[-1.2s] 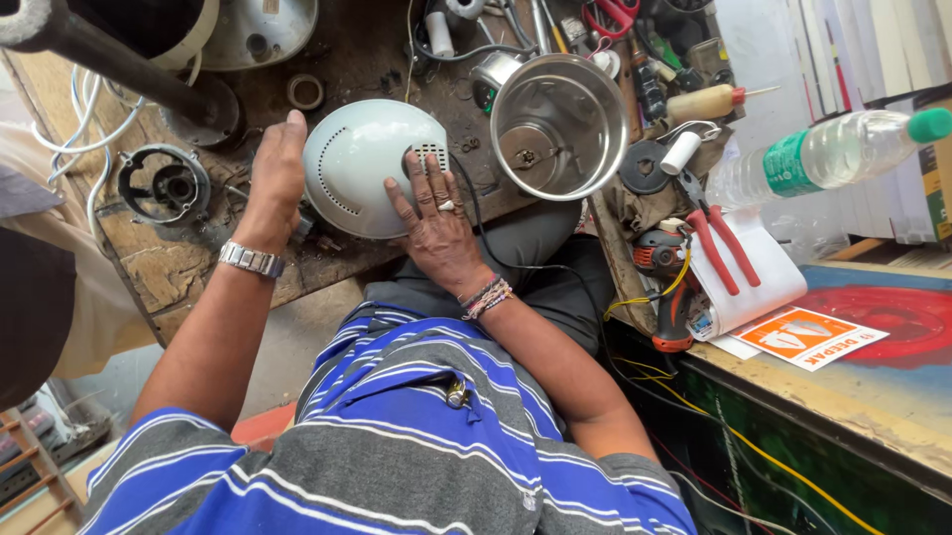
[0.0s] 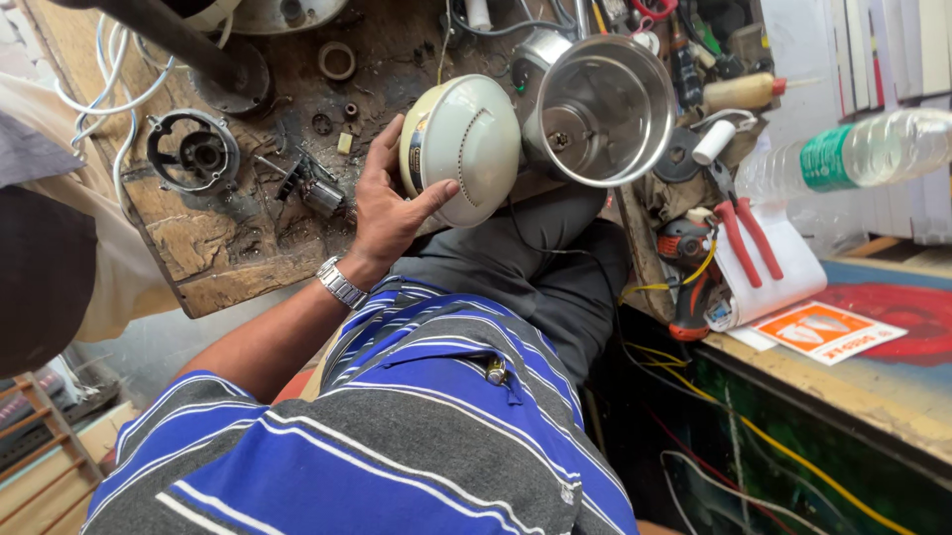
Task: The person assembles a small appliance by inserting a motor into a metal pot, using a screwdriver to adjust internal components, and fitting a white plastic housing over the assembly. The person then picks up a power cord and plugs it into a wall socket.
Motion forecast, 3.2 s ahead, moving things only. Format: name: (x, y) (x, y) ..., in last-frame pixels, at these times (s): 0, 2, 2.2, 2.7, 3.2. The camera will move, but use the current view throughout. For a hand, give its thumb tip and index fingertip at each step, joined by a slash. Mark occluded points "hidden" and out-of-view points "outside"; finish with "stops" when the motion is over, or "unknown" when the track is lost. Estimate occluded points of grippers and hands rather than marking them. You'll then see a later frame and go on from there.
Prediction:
white domed plastic appliance housing: (461, 152) (604, 279) (667, 360) stops
black power cord with plug: (607, 305) outside outside outside outside
left hand: (455, 187)/(403, 114) (343, 175)/(351, 140) (400, 138)/(389, 97) outside outside
right hand: (807, 432)/(900, 480) outside outside outside outside

